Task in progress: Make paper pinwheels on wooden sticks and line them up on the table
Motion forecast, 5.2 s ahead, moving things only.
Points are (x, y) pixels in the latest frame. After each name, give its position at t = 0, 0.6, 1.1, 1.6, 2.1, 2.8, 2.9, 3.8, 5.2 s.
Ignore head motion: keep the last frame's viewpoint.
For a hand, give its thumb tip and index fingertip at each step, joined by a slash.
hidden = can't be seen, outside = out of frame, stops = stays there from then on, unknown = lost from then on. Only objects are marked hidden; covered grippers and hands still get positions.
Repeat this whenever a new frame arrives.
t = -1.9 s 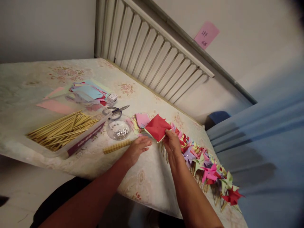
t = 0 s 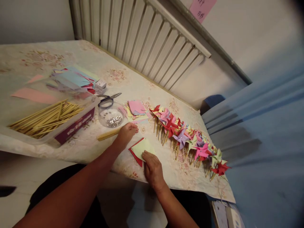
stack of red and pale green paper squares: (142, 151) (149, 153) (147, 154) (147, 153) (149, 153) (148, 153) (148, 153) (145, 148) (141, 152)
left hand: (138, 129)/(137, 128) (149, 146)/(153, 143) (151, 157)/(154, 149) (150, 156)/(153, 148) (149, 155)/(152, 146) (149, 158)/(152, 148) (149, 159)/(151, 149) (148, 159)/(150, 149) (142, 165)/(144, 152)
right hand: (147, 162)/(140, 155) (155, 168)/(150, 160) (157, 167)/(152, 159) (148, 165)/(150, 153) (151, 165)/(155, 153) (153, 164)/(153, 154) (155, 163)/(154, 154) (151, 144)/(146, 136) (145, 153)/(140, 146)

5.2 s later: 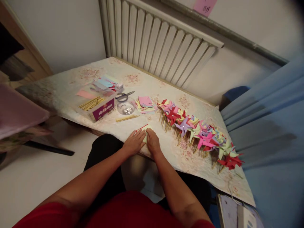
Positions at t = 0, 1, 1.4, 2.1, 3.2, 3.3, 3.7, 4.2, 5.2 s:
left hand: (145, 142)/(147, 134) (139, 139)/(141, 133) (142, 137)/(145, 133) (143, 140)/(145, 133) (149, 137)/(151, 130) (148, 137)/(151, 130) (148, 138)/(151, 130) (146, 140)/(147, 132) (143, 142)/(144, 134)
right hand: (148, 135)/(145, 130) (143, 142)/(144, 132) (142, 147)/(144, 131) (142, 150)/(146, 137) (156, 138)/(153, 133) (156, 131)/(152, 127) (152, 129)/(147, 128) (148, 135)/(146, 129) (148, 134)/(146, 126)

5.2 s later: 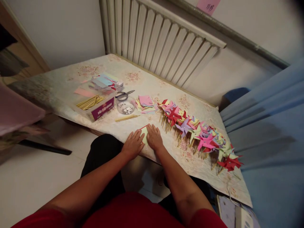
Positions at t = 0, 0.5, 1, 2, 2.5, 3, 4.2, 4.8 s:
stack of red and pale green paper squares: (145, 134) (145, 135) (151, 135) (150, 134) (150, 134) (150, 135) (147, 134) (145, 133)
left hand: (143, 143)/(144, 134) (140, 146)/(141, 137) (148, 137)/(152, 131) (150, 139)/(153, 132) (150, 139)/(153, 132) (151, 139)/(153, 132) (148, 139)/(152, 132) (143, 144)/(143, 134)
right hand: (148, 135)/(146, 126) (150, 140)/(150, 132) (160, 144)/(159, 136) (153, 144)/(153, 137) (159, 135)/(160, 137) (160, 135)/(160, 137) (146, 135)/(146, 127) (144, 138)/(145, 131)

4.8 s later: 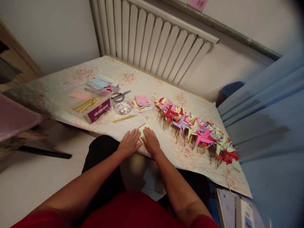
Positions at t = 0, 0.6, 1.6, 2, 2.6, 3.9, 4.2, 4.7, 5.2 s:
left hand: (141, 143)/(141, 133) (137, 141)/(137, 131) (129, 129)/(130, 128) stops
right hand: (142, 137)/(142, 130) (148, 145)/(149, 136) (145, 141)/(145, 133) (146, 143)/(145, 134) (148, 138)/(146, 135) (147, 140)/(145, 142) stops

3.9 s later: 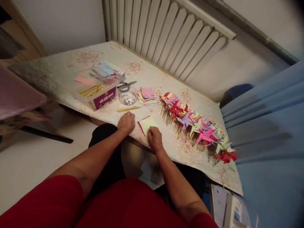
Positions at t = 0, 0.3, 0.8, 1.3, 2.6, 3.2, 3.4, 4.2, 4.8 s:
left hand: (133, 119)/(133, 119) (133, 119)/(134, 119) (133, 119)/(134, 119) (133, 119)/(134, 119) (149, 127)/(152, 123) (149, 128)/(151, 122) (150, 128)/(152, 122) (149, 130)/(151, 122) (147, 130)/(152, 122)
right hand: (150, 132)/(148, 133) (150, 132)/(148, 133) (150, 132)/(148, 133) (149, 131)/(148, 133) (153, 139)/(145, 132) (154, 138)/(149, 132) (150, 135)/(150, 126) (151, 134)/(154, 125) (143, 127)/(146, 117)

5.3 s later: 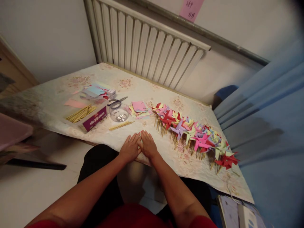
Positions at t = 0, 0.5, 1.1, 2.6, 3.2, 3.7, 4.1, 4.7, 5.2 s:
left hand: (141, 147)/(143, 136) (141, 149)/(140, 138) (141, 149)/(139, 138) (128, 141)/(128, 134) (127, 136)/(128, 135) stops
right hand: (138, 142)/(140, 132) (138, 139)/(141, 131) (152, 147)/(155, 138) (155, 148)/(156, 140) (134, 145)/(137, 133) (144, 144)/(147, 135) (151, 146)/(147, 143) (147, 149)/(143, 141) (146, 147)/(143, 141)

